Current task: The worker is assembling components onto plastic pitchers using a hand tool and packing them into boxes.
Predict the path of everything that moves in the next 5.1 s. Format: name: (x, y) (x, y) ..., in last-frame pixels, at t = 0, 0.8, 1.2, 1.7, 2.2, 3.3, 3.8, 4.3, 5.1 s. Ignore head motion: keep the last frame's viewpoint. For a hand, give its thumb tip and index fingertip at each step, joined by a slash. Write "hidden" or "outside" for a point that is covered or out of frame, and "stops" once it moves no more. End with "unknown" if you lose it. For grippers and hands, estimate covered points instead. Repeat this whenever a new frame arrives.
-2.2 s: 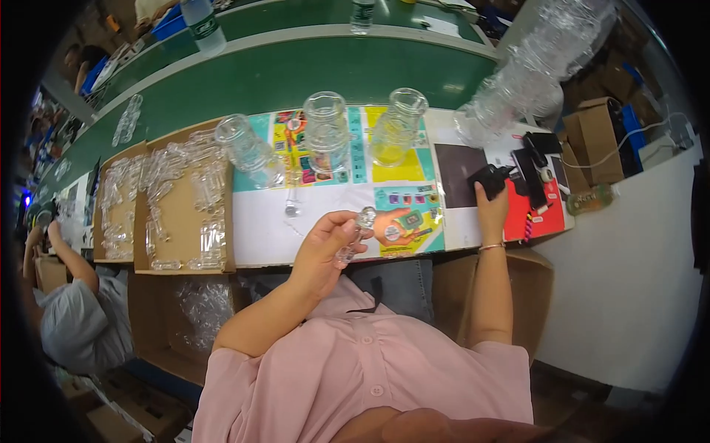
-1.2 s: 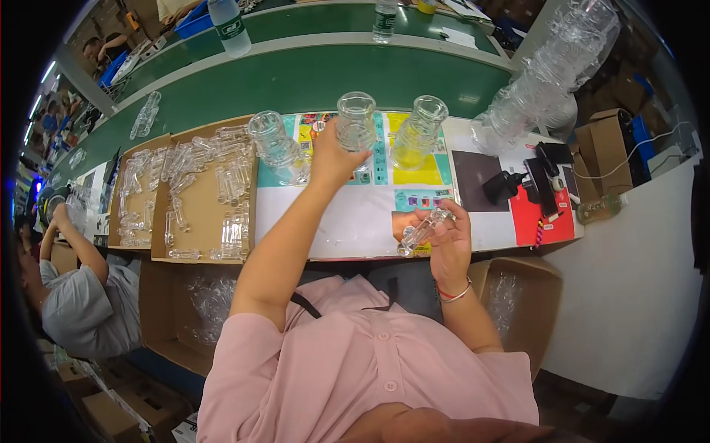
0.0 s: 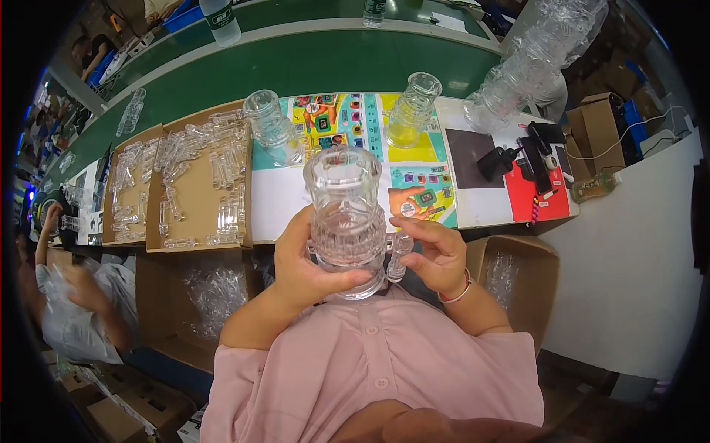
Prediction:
clear plastic pitcher body: (347, 225) (376, 299) (389, 362) (384, 359) (253, 214) (265, 210) (300, 218) (311, 220) (364, 346)
clear plastic handle piece: (398, 256) hidden hidden hidden hidden hidden (268, 256) (277, 255) (300, 262)
clear plastic handle piece: (313, 171) (313, 171) (313, 171) (313, 171) (313, 171) (355, 191) (372, 229) (375, 240) (384, 248)
left hand: (367, 275)/(335, 204) (354, 342)/(366, 261) (366, 356)/(395, 304) (368, 361)/(391, 311) (258, 278)/(203, 221) (285, 261)/(265, 200) (317, 268)/(297, 203) (317, 266)/(305, 198) (355, 356)/(368, 318)
right hand: (401, 263)/(402, 226) (406, 282)/(380, 244) (452, 321)/(371, 323) (417, 303)/(354, 296) (311, 275)/(304, 204) (360, 201)/(348, 183) (376, 230)/(362, 204) (371, 245)/(364, 212) (409, 307)/(359, 303)

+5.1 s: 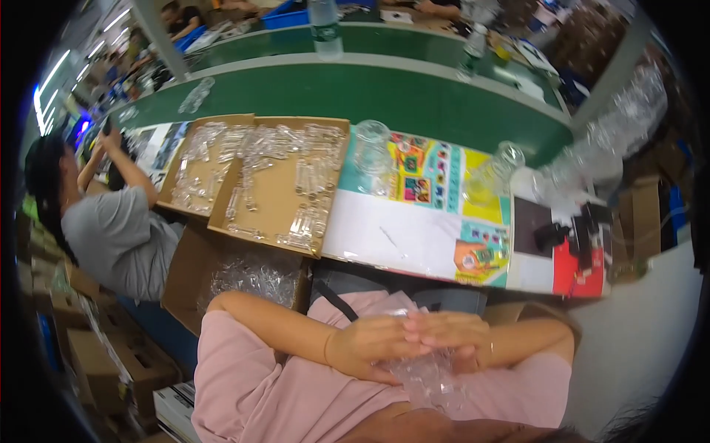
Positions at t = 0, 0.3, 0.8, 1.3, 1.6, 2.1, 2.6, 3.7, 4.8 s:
black glue bottle: (550, 235) (550, 235) (550, 235) (550, 235) (550, 235) (550, 235) (550, 235) (552, 233) (534, 258)
clear plastic pitcher body: (422, 371) (450, 259) (443, 248) (289, 55) (352, 67) (334, 79) (319, 90) stops
clear plastic handle piece: (414, 288) (426, 291) (404, 263) (354, 124) (336, 79) (317, 87) (298, 97) stops
clear plastic handle piece: (466, 291) (471, 294) (475, 274) (314, 56) (368, 84) (350, 86) (336, 97) stops
clear plastic handle piece: hidden hidden hidden hidden hidden hidden hidden (413, 249) (383, 230)
left hand: (396, 381)/(424, 349) (415, 275)/(412, 234) (404, 293)/(402, 230) (271, 73)/(255, 63) (348, 74)/(340, 67) (338, 98)/(328, 82) (212, 176)/(205, 174) (388, 247)/(397, 234) (370, 251)/(374, 232)
right hand: (466, 346)/(423, 335) (457, 210)/(421, 216) (471, 211)/(430, 213) (458, 266)/(464, 250) (458, 267)/(464, 251) (460, 267)/(462, 253) (463, 261)/(466, 249) (541, 235)/(553, 232) (542, 283)/(544, 252)

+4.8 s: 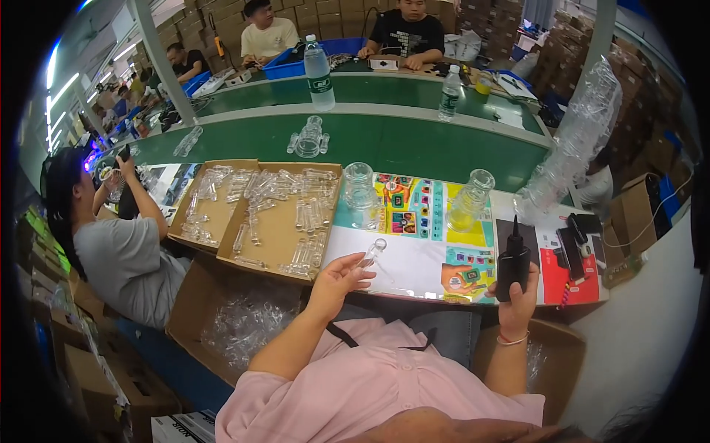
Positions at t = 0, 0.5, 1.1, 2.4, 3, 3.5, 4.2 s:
black glue bottle: (513, 266) (547, 240) (490, 281) (475, 297) (464, 316) (457, 328) (446, 330)
clear plastic handle piece: (372, 255) (407, 262) (421, 275) (421, 276) (409, 275) (395, 287) (393, 288)
left hand: (361, 272)/(364, 258) (396, 277)/(394, 254) (405, 297)/(398, 276) (401, 300)/(399, 280) (396, 296)/(398, 276) (399, 304)/(395, 270) (397, 306)/(390, 275)
right hand: (520, 285)/(522, 260) (567, 245)/(551, 239) (510, 286)/(500, 255) (479, 307)/(485, 274) (447, 339)/(477, 306) (441, 360)/(472, 324) (437, 355)/(462, 337)

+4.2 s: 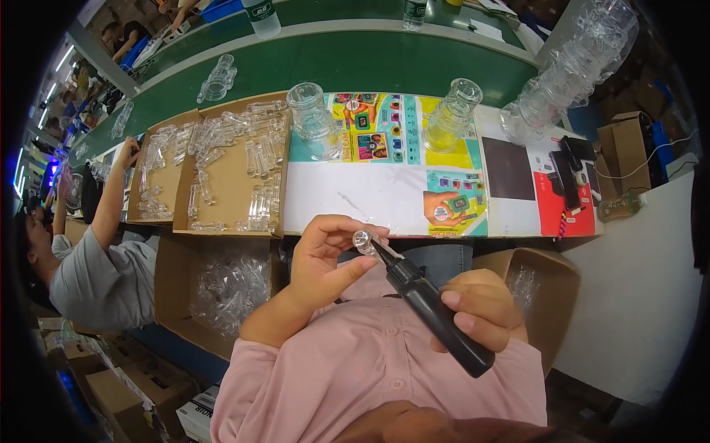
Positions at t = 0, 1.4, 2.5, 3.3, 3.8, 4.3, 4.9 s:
black glue bottle: (439, 316) (456, 303) (481, 181) (486, 187) (489, 196) (486, 200) (494, 218)
clear plastic handle piece: (365, 243) (381, 260) (394, 152) (370, 146) (370, 146) (370, 146) hidden
clear plastic handle piece: hidden hidden hidden hidden (232, 160) (374, 206) (408, 222)
left hand: (373, 264)/(359, 226) (368, 262)/(361, 223) (401, 160)/(393, 144) (254, 165)/(250, 168) (222, 163)/(219, 152) (339, 207)/(347, 197) (391, 245)/(384, 219)
right hand: (429, 334)/(461, 318) (437, 336)/(476, 291) (501, 174)/(484, 170) (505, 179)/(482, 177) (509, 187)/(488, 184) (507, 186)/(487, 188) (525, 209)/(500, 191)

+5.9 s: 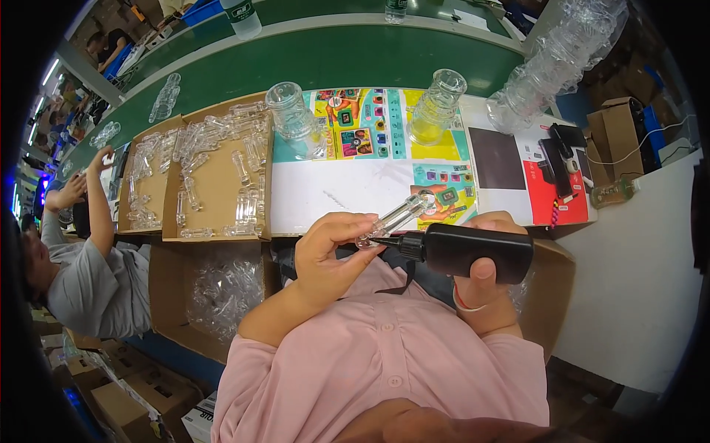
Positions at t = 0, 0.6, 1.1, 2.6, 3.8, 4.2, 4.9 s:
black glue bottle: (472, 253) (498, 243) (503, 255) (465, 325) (529, 187) (541, 162) (533, 155)
clear plastic handle piece: (395, 219) (419, 223) (420, 229) (390, 259) (393, 234) (400, 215) (449, 207)
left hand: (379, 248)/(367, 227) (400, 250)/(393, 227) (399, 256)/(394, 235) (383, 271)/(383, 235) (380, 219)/(383, 198) (396, 199)/(403, 193) (445, 190)/(448, 198)
right hand: (477, 269)/(484, 222) (498, 258)/(495, 224) (504, 266)/(498, 232) (457, 331)/(475, 323) (533, 199)/(527, 185) (532, 160)/(546, 157) (470, 205)/(473, 179)

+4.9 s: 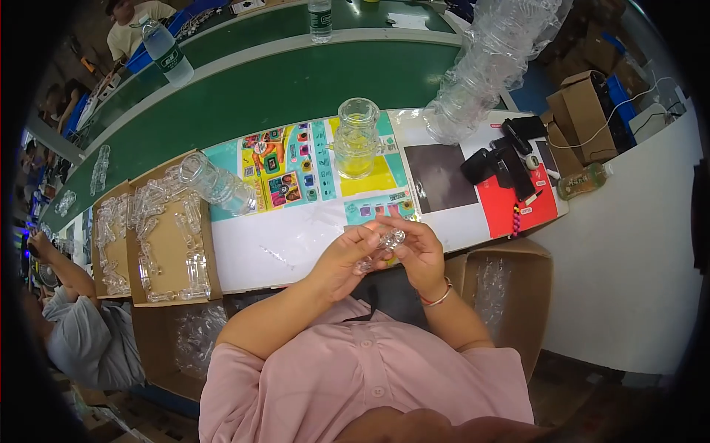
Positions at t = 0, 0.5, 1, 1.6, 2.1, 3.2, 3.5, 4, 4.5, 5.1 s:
clear plastic pitcher body: (357, 137) (360, 145) (334, 235) (360, 327) (375, 381) (323, 177) stops
clear plastic handle piece: (379, 250) (411, 224) (387, 265) hidden hidden hidden hidden hidden hidden hidden
open cardboard box with plastic wrap: (494, 297) (494, 297) (494, 297) (494, 297) (494, 297) (489, 322) (491, 328) (484, 315) (489, 315) (494, 307)
left hand: (373, 234)/(380, 239) (365, 184)/(348, 141) (341, 297)/(324, 214) (348, 365)/(365, 298) (337, 394)/(359, 349) (351, 263)/(389, 249) (354, 249)/(390, 236) (346, 257)/(384, 241) (372, 269)/(393, 245) (377, 264)/(401, 240)
right hand: (402, 246)/(403, 215) (434, 210)/(430, 192) (403, 265)/(402, 231) (465, 318)/(408, 246) (385, 365)/(344, 328) (459, 338)/(466, 336) (462, 338)/(467, 337) (468, 337)/(477, 334) (474, 332)/(484, 329) (481, 329)/(484, 325)

